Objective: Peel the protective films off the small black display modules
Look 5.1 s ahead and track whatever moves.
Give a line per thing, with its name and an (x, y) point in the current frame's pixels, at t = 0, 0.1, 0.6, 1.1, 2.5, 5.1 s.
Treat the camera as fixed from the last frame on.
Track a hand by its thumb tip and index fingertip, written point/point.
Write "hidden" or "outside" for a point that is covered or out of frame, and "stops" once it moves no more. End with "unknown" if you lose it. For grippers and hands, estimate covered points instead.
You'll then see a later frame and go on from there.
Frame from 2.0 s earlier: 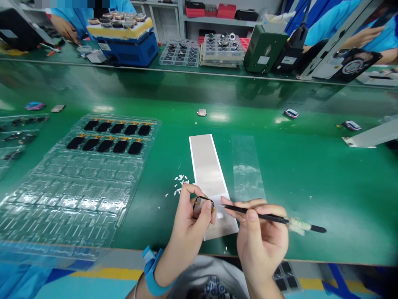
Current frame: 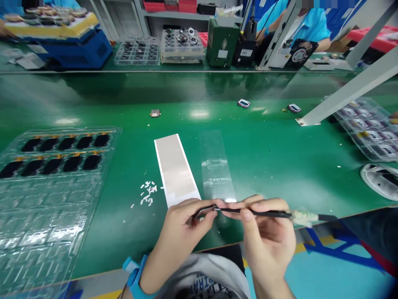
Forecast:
black tweezers with taped grip: (274, 214) (268, 220) (260, 240) (255, 233) (253, 232) hidden
small black display module: (204, 213) (199, 212) (196, 207) (196, 204) (196, 203) (141, 117)
small black display module: (11, 169) (11, 169) (11, 169) (11, 169) (11, 169) (61, 212)
left hand: (213, 212)/(219, 206) (211, 211)/(219, 205) (199, 209)/(205, 179) (198, 207)/(204, 178) (199, 208)/(205, 178) (69, 191)/(93, 190)
right hand: (246, 208)/(254, 210) (237, 214)/(247, 216) (225, 218)/(233, 228) (222, 214)/(230, 222) (220, 215)/(228, 221) unknown

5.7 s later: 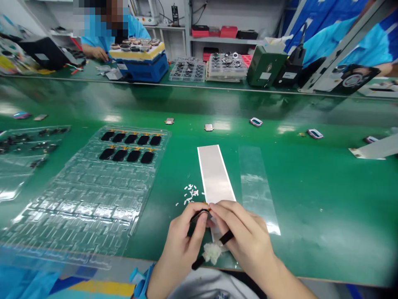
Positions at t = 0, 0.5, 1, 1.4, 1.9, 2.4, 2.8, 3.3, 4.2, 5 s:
black tweezers with taped grip: (219, 243) (206, 179) (229, 190) (240, 196) (245, 202) (279, 201) (290, 231) (287, 228) (299, 241) (299, 239)
small black display module: (201, 218) (212, 237) (193, 217) (207, 216) (214, 214) (223, 225) hidden hidden (247, 219) (244, 219)
left hand: (205, 215)/(211, 212) (218, 236)/(226, 239) (204, 212)/(200, 214) (208, 214)/(207, 216) (213, 211)/(213, 214) (217, 228)/(223, 230) (230, 267)/(240, 274) (245, 268)/(252, 270) (232, 212)/(235, 216) (237, 213)/(231, 221)
right hand: (220, 216)/(210, 207) (198, 188)/(203, 193) (205, 209)/(210, 215) (213, 211)/(216, 219) (218, 209)/(220, 218) (262, 199)/(249, 213) (264, 230)/(262, 231) (269, 224)/(270, 228) (271, 226)/(279, 232) (277, 228)/(285, 231)

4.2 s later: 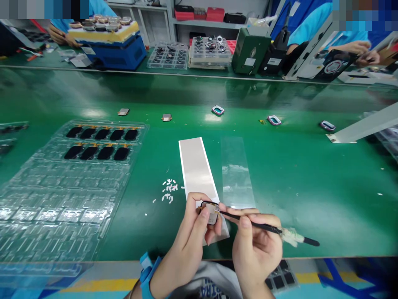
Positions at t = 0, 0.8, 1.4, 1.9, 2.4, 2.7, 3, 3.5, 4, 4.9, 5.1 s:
black tweezers with taped grip: (267, 228) (268, 226) (304, 225) (289, 218) (293, 217) (294, 217) (343, 249) (323, 253) (308, 253) (301, 245) (300, 245)
small black display module: (210, 213) (205, 213) (211, 217) (233, 222) (232, 218) (228, 213) (228, 218) (223, 215) (225, 208) stops
left hand: (206, 204)/(211, 208) (211, 205)/(206, 213) (222, 213)/(214, 223) (243, 227)/(245, 227) (240, 222)/(243, 220) (239, 218)/(242, 224) (240, 224)/(242, 233) (234, 217)/(244, 212) (230, 216)/(238, 189) (227, 212)/(235, 185) (226, 212)/(234, 185)
right hand: (244, 215)/(249, 220) (249, 216)/(256, 219) (271, 216)/(281, 217) (261, 215)/(258, 215) (267, 212)/(270, 212) (268, 211)/(274, 210) (294, 228)/(313, 234) (272, 228)/(297, 239) (258, 224)/(281, 235) (255, 220)/(276, 230) (253, 219)/(274, 228)

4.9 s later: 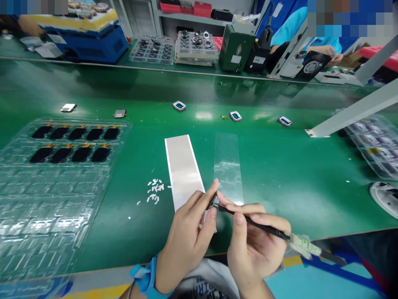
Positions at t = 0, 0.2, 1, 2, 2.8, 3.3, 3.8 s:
black tweezers with taped grip: (278, 233) (277, 234) (277, 236) (280, 240) (294, 207) (283, 201) (274, 197)
small black display module: (211, 202) (211, 202) (212, 202) (212, 206) (179, 96) (113, 111) (113, 111)
left hand: (213, 208)/(220, 181) (212, 208)/(219, 181) (212, 208)/(219, 181) (211, 208)/(221, 183) (181, 106)/(179, 105) (74, 141)/(68, 140) (91, 147)/(95, 150)
right hand: (238, 213)/(256, 221) (237, 213)/(254, 220) (234, 216)/(252, 223) (234, 217)/(250, 224) (256, 193)/(273, 195) unknown

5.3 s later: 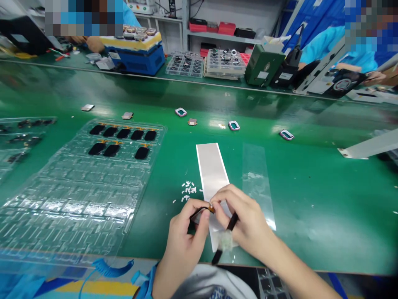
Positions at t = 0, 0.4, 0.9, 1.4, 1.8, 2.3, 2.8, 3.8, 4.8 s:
black tweezers with taped grip: (228, 231) (210, 182) (223, 230) (219, 204) (213, 183) (236, 192) (239, 203) (273, 229) (282, 227)
small black display module: (200, 215) (201, 216) (194, 209) (198, 214) (200, 218) (199, 214) (201, 215) hidden (229, 217)
left hand: (206, 213)/(210, 215) (205, 213)/(208, 214) (197, 205)/(202, 204) (203, 210)/(205, 213) (200, 211)/(199, 214) (201, 208)/(200, 211) (200, 208)/(202, 210) (225, 272)/(233, 274) (226, 206)/(225, 211)
right hand: (217, 203)/(213, 206) (202, 187)/(202, 190) (211, 203)/(202, 201) (212, 195)/(205, 198) (198, 195)/(207, 196) (205, 207)/(208, 215) (208, 208)/(208, 214) (253, 226)/(253, 227) (266, 217)/(270, 222)

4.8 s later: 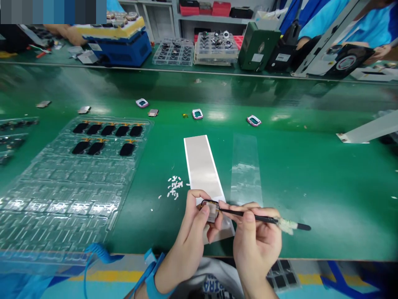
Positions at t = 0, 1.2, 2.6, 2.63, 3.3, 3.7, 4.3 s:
black tweezers with taped grip: (264, 218) (303, 220) (354, 259) (353, 261) (326, 261) (321, 257) (321, 260)
small black display module: (210, 211) (230, 219) (238, 217) (237, 218) (234, 212) (234, 210) (235, 209)
left hand: (207, 199)/(209, 205) (233, 221)/(235, 221) (245, 218)/(254, 214) (244, 218)/(253, 214) (235, 215)/(247, 188) (236, 216)/(245, 188) (234, 213)/(246, 186)
right hand: (248, 209)/(253, 215) (275, 214)/(281, 215) (299, 233)/(323, 241) (297, 234)/(323, 244) (271, 229)/(293, 241) (267, 226)/(287, 237) (265, 226)/(286, 238)

